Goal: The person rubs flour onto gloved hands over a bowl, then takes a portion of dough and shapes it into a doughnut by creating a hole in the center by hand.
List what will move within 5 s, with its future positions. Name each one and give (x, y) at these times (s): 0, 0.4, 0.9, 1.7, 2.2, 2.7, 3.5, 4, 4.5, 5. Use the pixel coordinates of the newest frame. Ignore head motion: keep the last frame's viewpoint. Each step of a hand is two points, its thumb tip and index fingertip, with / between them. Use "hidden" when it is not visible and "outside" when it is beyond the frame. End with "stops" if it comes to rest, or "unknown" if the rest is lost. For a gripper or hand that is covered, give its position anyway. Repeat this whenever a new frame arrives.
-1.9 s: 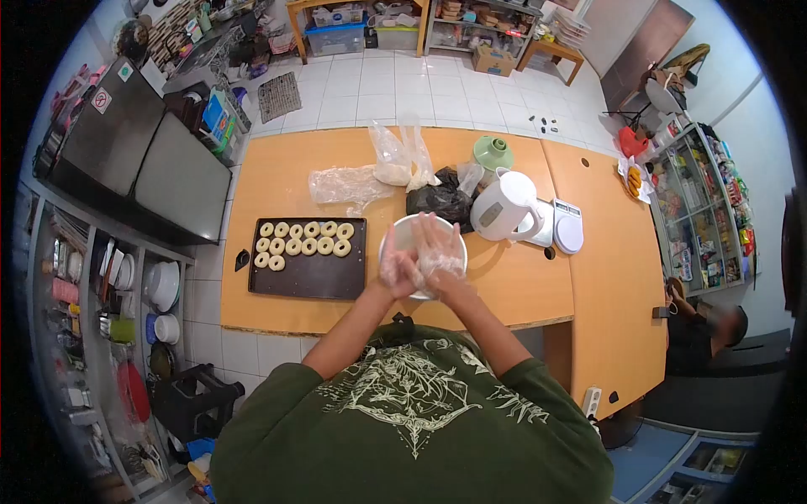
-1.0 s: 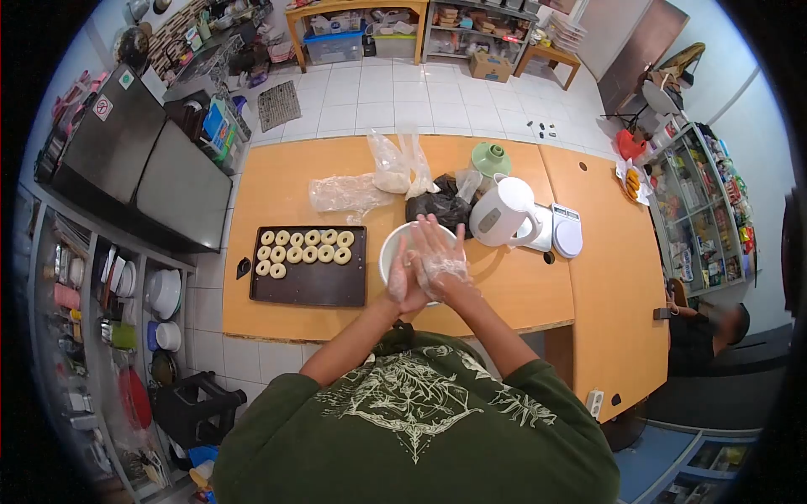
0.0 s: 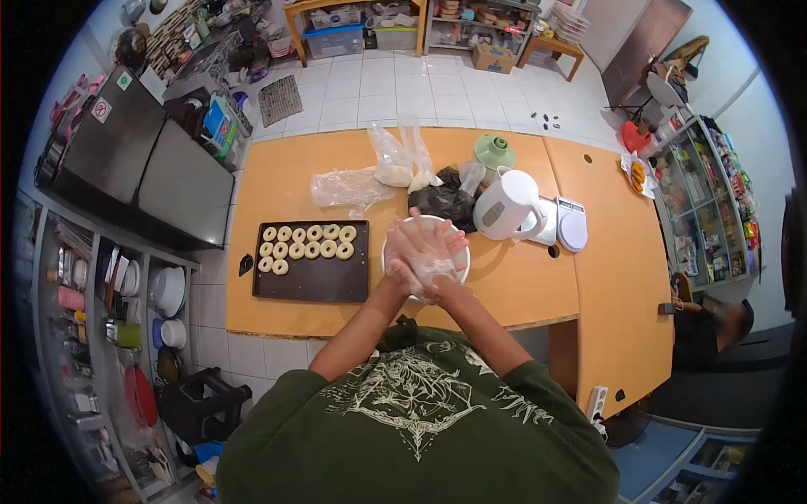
left hand: (390, 225)/(454, 225) (378, 236)/(448, 221) (395, 230)/(439, 229) (396, 229)/(451, 236) (398, 231)/(455, 241) (402, 224)/(454, 230) (397, 220)/(448, 234) (412, 237)/(452, 250) (407, 224)/(463, 235) (399, 219)/(447, 225)
right hand: (392, 265)/(394, 229) (380, 278)/(376, 241) (406, 255)/(408, 223) (415, 253)/(418, 233) (411, 258)/(413, 237) (401, 270)/(401, 239) (414, 263)/(415, 233) (419, 256)/(424, 229) (394, 278)/(401, 239) (411, 276)/(409, 240)

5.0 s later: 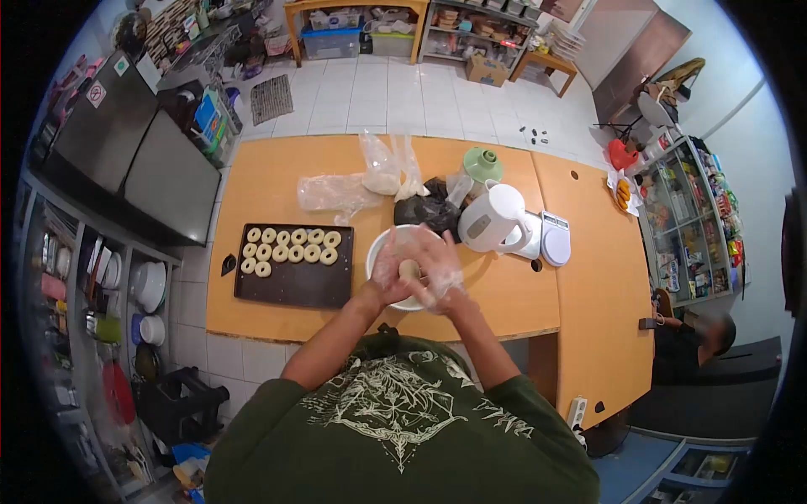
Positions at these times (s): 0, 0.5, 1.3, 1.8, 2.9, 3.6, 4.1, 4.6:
round piece of pale dough: (409, 270) hidden hidden hidden hidden hidden hidden (391, 261)
left hand: (387, 228)/(434, 236) (409, 250)/(455, 263) (385, 242)/(449, 258) (384, 241)/(450, 258) (398, 243)/(453, 255) (384, 245)/(437, 245) (381, 233)/(437, 239) (362, 224)/(418, 221)
right hand: (397, 286)/(397, 250) (394, 272)/(404, 238) (397, 274)/(408, 246) (398, 281)/(408, 251) (399, 268)/(400, 249) (389, 263)/(394, 242) (390, 279)/(398, 253) (383, 280)/(389, 246)

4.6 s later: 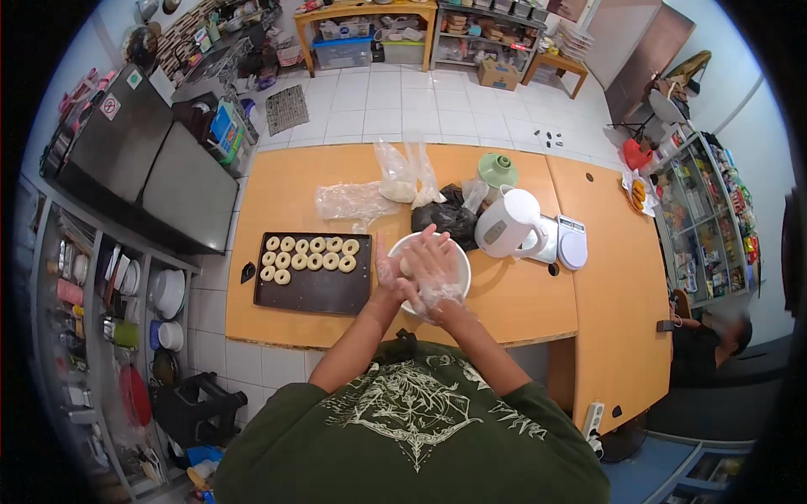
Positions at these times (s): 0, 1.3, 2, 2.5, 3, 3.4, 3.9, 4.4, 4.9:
round piece of pale dough: (407, 267) (411, 273) (409, 272) (403, 273) (407, 279) (410, 280) (409, 292) (408, 289) (407, 284)
left hand: (379, 232)/(434, 228) (386, 238)/(444, 235) (380, 236)/(439, 232) (373, 240)/(426, 231) (377, 245)/(434, 241) (377, 249)/(436, 243) (377, 260)/(434, 254) (373, 258)/(430, 255) unknown
right hand: (399, 286)/(405, 253) (409, 304)/(413, 273) (399, 305)/(401, 274) (403, 302)/(405, 273) (411, 300)/(418, 270) (408, 302)/(412, 272) (404, 312)/(408, 283) (394, 320)/(399, 290) (394, 318)/(397, 289)

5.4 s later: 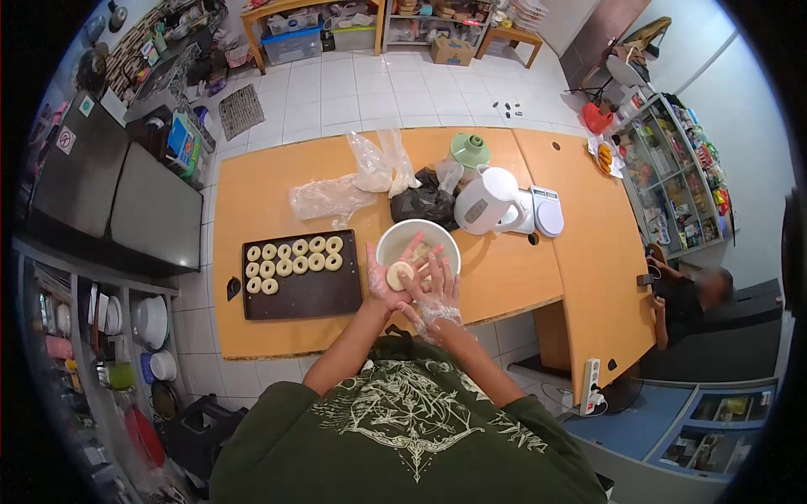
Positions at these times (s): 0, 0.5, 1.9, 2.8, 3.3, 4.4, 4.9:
round piece of pale dough: (400, 275) (401, 271) (404, 275) (406, 267) (410, 264) (414, 267) (422, 264)
left hand: (365, 242)/(423, 233) (367, 235)/(427, 228) (380, 237)/(435, 239) (376, 231)/(433, 227) (380, 229)/(436, 226) (379, 236)/(434, 227) (384, 233)/(441, 221)
right hand: (401, 307)/(404, 275) (398, 310)/(398, 280) (392, 297)/(397, 270) (411, 286)/(415, 258) (411, 283)/(416, 255) (405, 300)/(407, 265) (416, 297)/(419, 265)

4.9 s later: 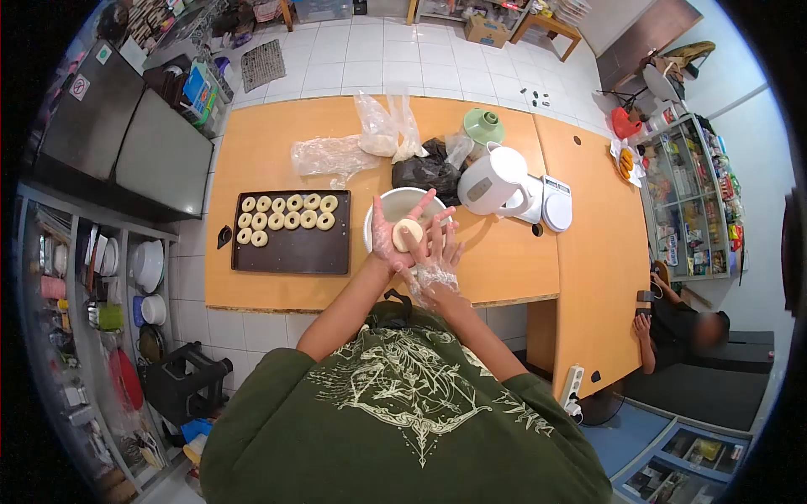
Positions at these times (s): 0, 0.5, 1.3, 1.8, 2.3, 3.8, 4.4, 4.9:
round piece of pale dough: (407, 234) (408, 236) (402, 228) (393, 227) stops
left hand: (372, 196)/(434, 192) (375, 197)/(436, 194) (364, 189)/(429, 185) (361, 190)/(421, 187) (357, 186)/(421, 181) stops
right hand: (397, 268)/(405, 235) (407, 262)/(415, 226) (391, 261)/(408, 222) (391, 255)/(409, 219) (383, 259)/(394, 223) (388, 254)/(402, 219) (377, 255)/(388, 221) (388, 260)/(400, 226)

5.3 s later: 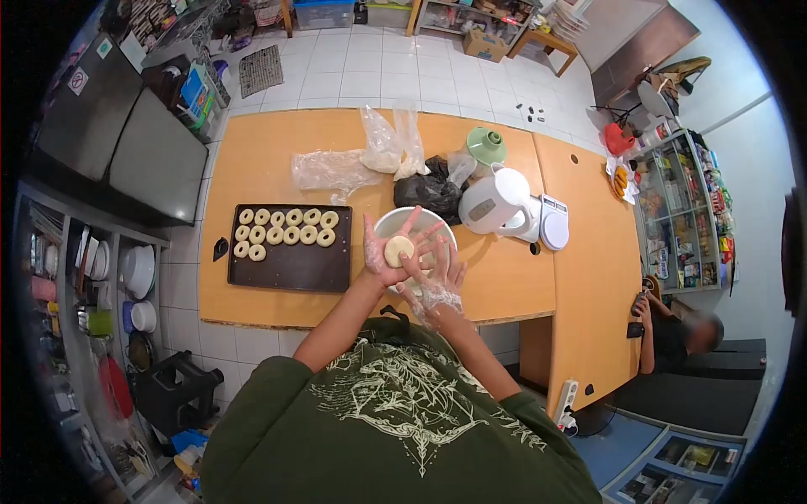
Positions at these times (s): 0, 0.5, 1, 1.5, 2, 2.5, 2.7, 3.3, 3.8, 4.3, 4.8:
right hand: (400, 288)/(408, 254) (397, 281)/(406, 248) (392, 286)/(396, 255) (401, 273)/(409, 238) (388, 284)/(390, 251) (397, 292)/(402, 260) (404, 283)/(407, 253) (398, 282)/(402, 252) (403, 292)/(410, 256) (387, 291)/(403, 247) (389, 293)/(405, 246)

